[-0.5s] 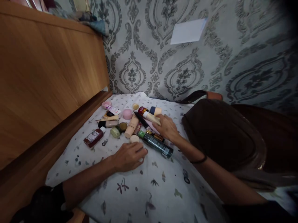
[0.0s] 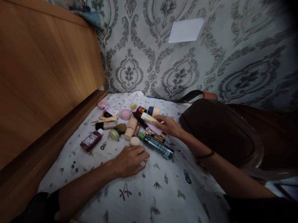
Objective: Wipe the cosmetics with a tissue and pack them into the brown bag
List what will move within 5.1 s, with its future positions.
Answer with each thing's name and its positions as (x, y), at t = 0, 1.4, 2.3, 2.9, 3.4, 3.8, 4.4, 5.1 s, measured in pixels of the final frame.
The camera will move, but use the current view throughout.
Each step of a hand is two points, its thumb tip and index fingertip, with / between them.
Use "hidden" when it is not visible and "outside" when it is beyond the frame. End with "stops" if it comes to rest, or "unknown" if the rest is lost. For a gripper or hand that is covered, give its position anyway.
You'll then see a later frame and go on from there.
white tissue: (143, 162) (144, 169) hidden hidden hidden hidden hidden hidden
left hand: (142, 160)/(145, 159) (149, 163)/(151, 165) unknown
right hand: (155, 122)/(152, 120) (152, 150)/(149, 139) (291, 191)/(274, 169) (270, 210)/(256, 188) (289, 209)/(265, 195) (273, 208)/(262, 199) (176, 181)/(167, 178) (160, 153)/(154, 142)

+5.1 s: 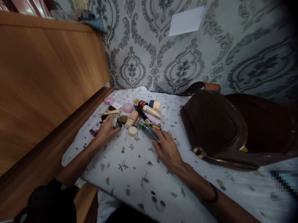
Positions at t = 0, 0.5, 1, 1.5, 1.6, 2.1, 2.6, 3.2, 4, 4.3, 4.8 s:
small green jar with dark lid: (117, 124) (135, 136) (146, 147) (148, 152) (146, 149) (146, 149) (148, 156) (143, 151) (147, 149) (148, 149) (146, 155)
white tissue: hidden (126, 135) (138, 143) (143, 151) (139, 147) (136, 151) (142, 153) (134, 148) (136, 149) (138, 153) (140, 149)
left hand: (119, 127)/(117, 116) (136, 143)/(133, 125) (146, 151)/(145, 135) (144, 155)/(149, 152) (144, 154)/(145, 148) (144, 155)/(141, 149) (146, 158)/(148, 151) (147, 160)/(139, 145) (147, 153)/(138, 153) (148, 153)/(138, 153) (145, 149)/(144, 144)
right hand: (154, 139)/(150, 130) (141, 148)/(140, 138) (142, 153)/(143, 143) (141, 154)/(142, 146) (140, 154)/(142, 146) (142, 154)/(144, 145) (143, 156)/(141, 148) (141, 157)/(142, 147) (145, 153)/(147, 142) (146, 153)/(147, 142) (144, 157)/(143, 148)

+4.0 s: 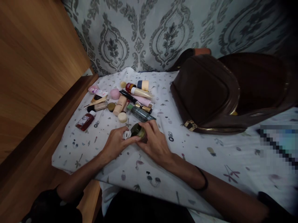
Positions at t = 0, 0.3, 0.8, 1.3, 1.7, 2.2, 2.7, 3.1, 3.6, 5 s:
small green jar with dark lid: (138, 132) (139, 132) (138, 139) (141, 127) (137, 132) (135, 133) (135, 131) (133, 136) (134, 136) (139, 144)
white tissue: (127, 134) (128, 138) (129, 134) (133, 135) (128, 130) (122, 128) (124, 127) (126, 129) (126, 132) (129, 138)
left hand: (138, 136)/(130, 138) (138, 136)/(129, 138) (134, 132)/(132, 128) (133, 136)/(136, 134) (129, 131)/(133, 129) (126, 126)/(131, 122) (126, 126)/(130, 122) (130, 128)/(131, 127) (128, 132)/(132, 130) (130, 139)/(136, 136)
right hand: (137, 136)/(137, 125) (137, 137)/(137, 126) (136, 141)/(133, 132) (137, 133)/(139, 122) (134, 139)/(137, 126) (131, 141)/(132, 126) (133, 139)/(132, 121) (131, 143)/(132, 130) (134, 141)/(133, 128) (138, 152)/(136, 137)

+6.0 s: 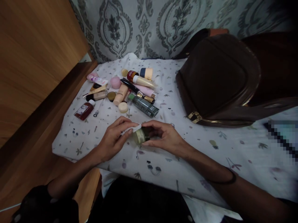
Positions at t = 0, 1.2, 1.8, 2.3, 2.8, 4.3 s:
small green jar with dark lid: (142, 135) (146, 129) (147, 125) (145, 130) (159, 124) (257, 80)
white tissue: (132, 129) (130, 125) (132, 132) (130, 126) hidden (261, 95)
left hand: (132, 131)/(141, 126) (133, 124)/(135, 123) (136, 131)/(138, 131) (134, 125)/(140, 121) unknown
right hand: (141, 145)/(139, 128) (144, 139)/(146, 124) (146, 134)/(147, 120) (146, 140)/(146, 125) (157, 139)/(158, 118) (252, 92)/(245, 87)

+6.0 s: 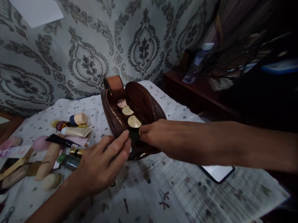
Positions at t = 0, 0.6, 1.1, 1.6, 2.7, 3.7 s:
right hand: (154, 143)/(152, 154) (154, 150)/(156, 158) (149, 132)/(148, 139) (131, 137)/(130, 138) (161, 158)/(142, 158) (156, 156)/(145, 152)

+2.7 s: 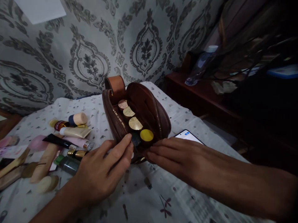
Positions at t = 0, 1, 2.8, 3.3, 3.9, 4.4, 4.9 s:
pink compact with rose-gold clasp: (8, 142) (8, 142) (8, 142) (8, 142) (14, 142) (34, 160) (69, 191)
left hand: (121, 157)/(132, 146) (121, 159)/(132, 147) (97, 201)/(98, 195) outside/(11, 139) (10, 138)/(5, 137) unknown
right hand: (164, 163)/(144, 162) (158, 160)/(146, 156) unknown

